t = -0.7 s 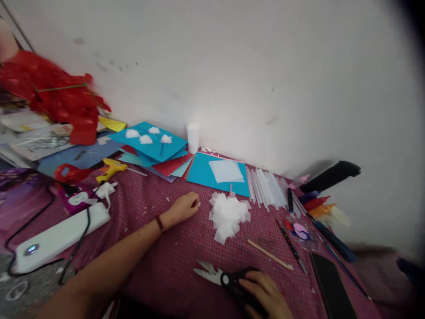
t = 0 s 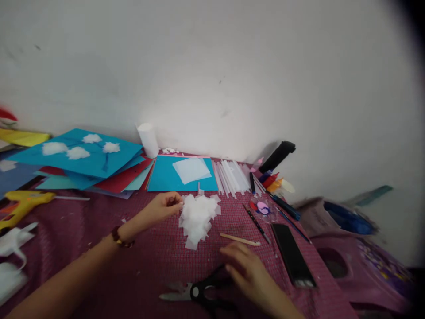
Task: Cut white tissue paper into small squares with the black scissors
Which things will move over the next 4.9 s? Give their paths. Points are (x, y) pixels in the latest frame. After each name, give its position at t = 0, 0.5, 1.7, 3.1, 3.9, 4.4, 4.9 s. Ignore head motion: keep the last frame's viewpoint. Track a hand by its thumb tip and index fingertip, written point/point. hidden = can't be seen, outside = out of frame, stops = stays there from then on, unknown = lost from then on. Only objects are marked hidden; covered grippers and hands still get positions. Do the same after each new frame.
wooden stick: (240, 239) (240, 239) (240, 239) (240, 239) (235, 236) (252, 215) (260, 229)
translucent white straw: (199, 187) (199, 187) (199, 187) (260, 200) hidden hidden hidden
small white tissue square: (182, 200) (201, 190) hidden hidden hidden hidden hidden
left hand: (181, 204)/(180, 207) (195, 190)/(200, 190) (193, 192)/(196, 197) (187, 187)/(189, 190) (184, 189)/(185, 191) (181, 186)/(183, 187) (240, 244)/(236, 256)
right hand: (230, 265)/(218, 251) (222, 198)/(214, 193) (206, 198)/(202, 199) (257, 176)/(253, 178) (237, 226)/(233, 222) (251, 221)/(249, 217) (266, 226)/(264, 222)

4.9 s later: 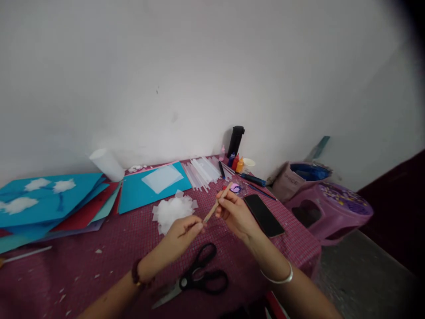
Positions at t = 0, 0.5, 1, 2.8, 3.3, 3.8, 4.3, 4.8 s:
black scissors: (189, 281) (189, 281) (189, 281) (197, 229) (198, 232) (199, 235) (201, 217) (198, 232)
wooden stick: (217, 204) (168, 223) (169, 244) (177, 225) (180, 222) (175, 253) (176, 231) (178, 227)
left hand: (202, 222)/(204, 234) (159, 221)/(163, 228) (169, 227)/(167, 231) (180, 224)/(184, 232) (184, 224)/(185, 235) (183, 230)/(189, 240) (186, 231)/(189, 238) (190, 232)/(195, 238)
right hand: (217, 199)/(217, 197) (185, 231)/(176, 230) (182, 254)/(172, 244) (192, 227)/(186, 226) unknown

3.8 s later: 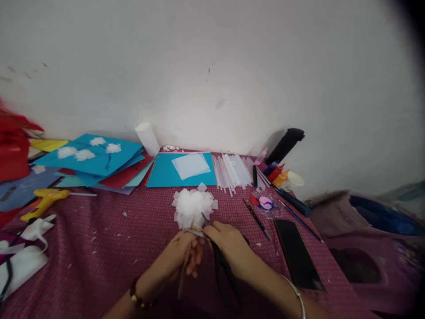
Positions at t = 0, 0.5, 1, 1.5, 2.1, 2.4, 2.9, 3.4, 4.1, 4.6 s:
black scissors: (214, 245) (221, 226) (213, 239) (212, 244) (212, 231) (215, 229) (222, 219) (229, 219) (222, 228) (225, 232)
wooden stick: (186, 261) (193, 241) (197, 234) (195, 230) (193, 235) (195, 235) (198, 240) (200, 233) (201, 234) (197, 229)
left hand: (199, 233)/(202, 246) (202, 238)/(203, 245) (205, 238)/(208, 247) (202, 243)/(204, 248) (199, 255)/(198, 257) (198, 256)/(197, 255) (201, 262)/(201, 263) (204, 234)/(203, 246) (204, 236)/(204, 246) (200, 233)/(203, 245)
right hand: (213, 242)/(206, 240) (216, 222)/(210, 221) (208, 237)/(205, 237) (210, 237)/(205, 238) (212, 229)/(206, 229) (210, 233)/(205, 232) (210, 216)/(209, 224) (213, 219)/(213, 228) (221, 230)/(215, 229) (225, 228)/(220, 228)

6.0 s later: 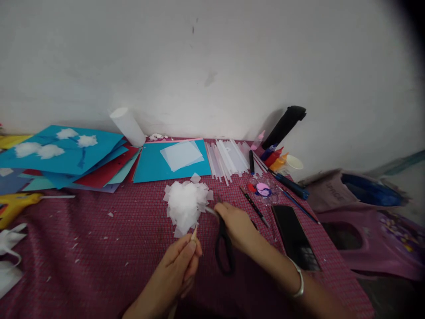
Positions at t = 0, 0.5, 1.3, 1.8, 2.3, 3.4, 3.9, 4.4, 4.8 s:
black scissors: (220, 222) (224, 225) (214, 237) (233, 212) (238, 210) stops
wooden stick: (193, 238) (194, 231) (193, 232) (181, 237) (172, 240) (189, 222) (189, 223) (189, 222) (185, 222)
left hand: (199, 238)/(199, 250) (198, 239)/(202, 252) (197, 239)/(199, 243) (181, 241)/(180, 244) unknown
right hand: (223, 225)/(214, 223) (224, 222)/(216, 221) (218, 236)/(210, 231) (241, 220)/(233, 203) (180, 235)/(192, 247) (201, 220)/(196, 223) (202, 214)/(200, 219) (197, 218)/(195, 219) (199, 220)/(196, 221)

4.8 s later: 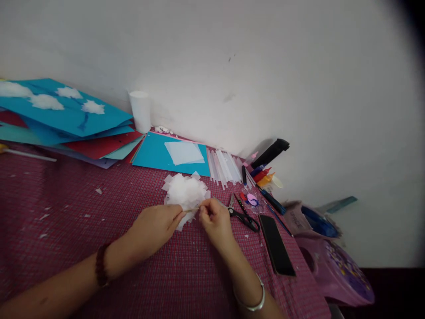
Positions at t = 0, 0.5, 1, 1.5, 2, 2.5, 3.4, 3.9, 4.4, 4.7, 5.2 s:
wooden stick: (188, 211) (192, 218) (193, 219) (192, 220) (192, 219) (193, 228) (193, 224) (191, 228) (189, 221) (190, 224) (195, 229)
left hand: (182, 213)/(176, 225) (178, 222)/(183, 223) (183, 221)/(186, 219) (183, 222)/(181, 225) (184, 222)/(185, 221) (189, 228)/(190, 231) (189, 227)/(188, 233) (183, 231)/(182, 237) (191, 223)/(181, 238) (192, 226)/(181, 239) (189, 238)/(188, 236)
right hand: (202, 211)/(199, 211) (202, 217)/(202, 223) (205, 219)/(202, 225) (203, 223)/(203, 228) (205, 221)/(204, 228) (205, 231)/(200, 235) (203, 222)/(199, 228) (202, 229)/(202, 233) (219, 214)/(218, 220) (210, 217)/(214, 230) (204, 226)/(208, 239)

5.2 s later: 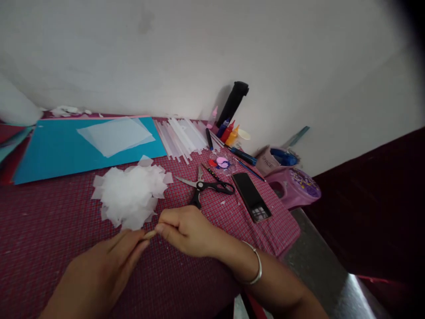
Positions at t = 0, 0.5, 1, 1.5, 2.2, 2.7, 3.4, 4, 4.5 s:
left hand: (146, 247)/(148, 243) (148, 246)/(143, 265) (146, 237)/(135, 262) (147, 237)/(145, 254) (148, 239)/(127, 269) (144, 236)/(138, 255) (132, 250)/(148, 230) (146, 249)/(153, 264) (147, 241)/(152, 221)
right hand: (156, 229)/(166, 240) (155, 234)/(164, 238) (167, 207)/(170, 219) (158, 225)/(154, 230) (175, 205)/(180, 219) (157, 225)/(162, 234) (151, 222)/(165, 238) (159, 215)/(162, 240) (244, 156)/(244, 152)

